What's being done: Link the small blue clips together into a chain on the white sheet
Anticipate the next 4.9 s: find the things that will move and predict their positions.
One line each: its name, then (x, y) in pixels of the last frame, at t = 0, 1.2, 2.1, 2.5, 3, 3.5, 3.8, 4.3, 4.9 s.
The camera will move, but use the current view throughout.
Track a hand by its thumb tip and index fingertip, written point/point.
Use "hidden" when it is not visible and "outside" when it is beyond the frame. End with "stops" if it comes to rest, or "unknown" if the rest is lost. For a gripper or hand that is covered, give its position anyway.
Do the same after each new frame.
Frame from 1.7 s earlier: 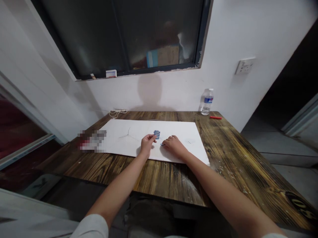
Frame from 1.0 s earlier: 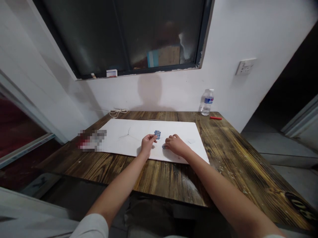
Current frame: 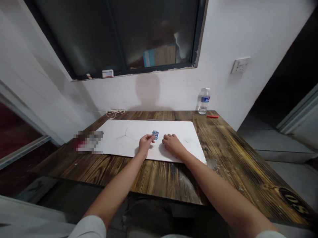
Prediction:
left hand: (155, 136)/(154, 137) (160, 140)/(158, 141) (151, 135)/(149, 135) stops
right hand: (165, 143)/(164, 144) (162, 136)/(164, 138) (165, 138)/(162, 135) (161, 137)/(161, 137) (162, 139)/(162, 139) (163, 143)/(163, 143) (163, 143)/(164, 144) (163, 143)/(163, 145) (161, 144)/(160, 144)

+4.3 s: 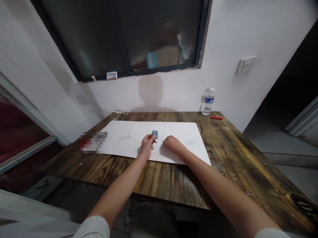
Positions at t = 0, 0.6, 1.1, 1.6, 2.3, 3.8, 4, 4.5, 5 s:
small blue clip: hidden (161, 143) (167, 140) (164, 138) hidden hidden hidden hidden hidden
right hand: (166, 144)/(167, 146) (164, 145)/(163, 145) (166, 141)/(164, 139) (163, 137)/(165, 138) (166, 135)/(166, 137) (161, 140)/(162, 141) (163, 140)/(164, 141) (162, 135)/(162, 134) (162, 133)/(163, 134)

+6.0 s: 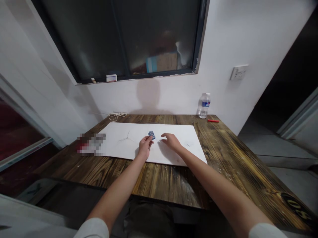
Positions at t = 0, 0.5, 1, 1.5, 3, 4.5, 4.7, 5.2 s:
bunch of small blue clips: (152, 135) (152, 135) (152, 136) (153, 136) (163, 141) stops
small blue clip: hidden hidden hidden hidden hidden (188, 141) (179, 142) (163, 145)
left hand: (153, 136)/(150, 137) (153, 137)/(150, 137) (152, 137)/(150, 137) (154, 137)/(152, 138) (162, 143)/(160, 143) (159, 140)/(157, 141) (160, 140)/(157, 141) (161, 141)/(159, 142)
right hand: (163, 140)/(161, 137) (160, 143)/(160, 143) (159, 144)/(160, 144) (164, 141)/(161, 139) (164, 141)/(166, 146) (185, 142)/(187, 141) (176, 143)/(178, 142) (164, 145)/(162, 146)

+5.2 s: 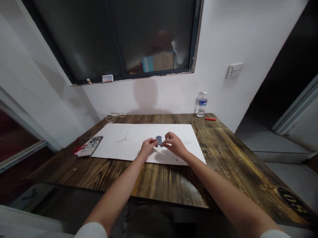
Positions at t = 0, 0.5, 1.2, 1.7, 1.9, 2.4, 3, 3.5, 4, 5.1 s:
left hand: (159, 141)/(157, 142) (161, 144)/(159, 145) (163, 147)/(160, 148) (160, 143)/(157, 144) stops
right hand: (162, 145)/(161, 146) (164, 144)/(160, 146) (163, 148)/(161, 148) (175, 135)/(173, 134) (183, 139)/(183, 138) (185, 143)/(186, 141) (185, 141)/(184, 141) (186, 143)/(183, 140) (184, 140)/(183, 140) (163, 141)/(164, 136)

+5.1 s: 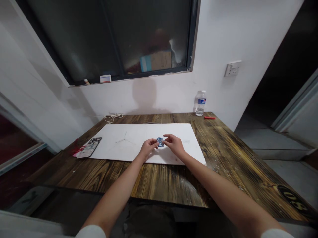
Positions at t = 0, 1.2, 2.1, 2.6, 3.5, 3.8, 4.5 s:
small blue clip: hidden hidden hidden hidden (184, 138) (174, 138) hidden
right hand: (162, 141)/(163, 136) (177, 137)/(178, 136) (187, 142)/(187, 140) (186, 140)/(185, 139) (187, 138)/(185, 137) (176, 138)/(175, 138) (161, 144)/(163, 145)

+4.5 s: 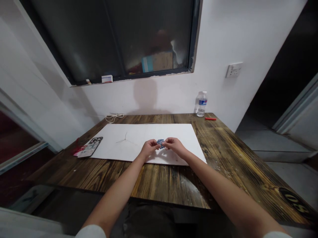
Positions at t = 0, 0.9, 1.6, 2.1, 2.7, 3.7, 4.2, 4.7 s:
left hand: (162, 146)/(158, 146) (163, 151)/(163, 145) (161, 146)/(161, 143) (162, 146)/(162, 143) (164, 149)/(164, 144) (160, 144)/(159, 140) stops

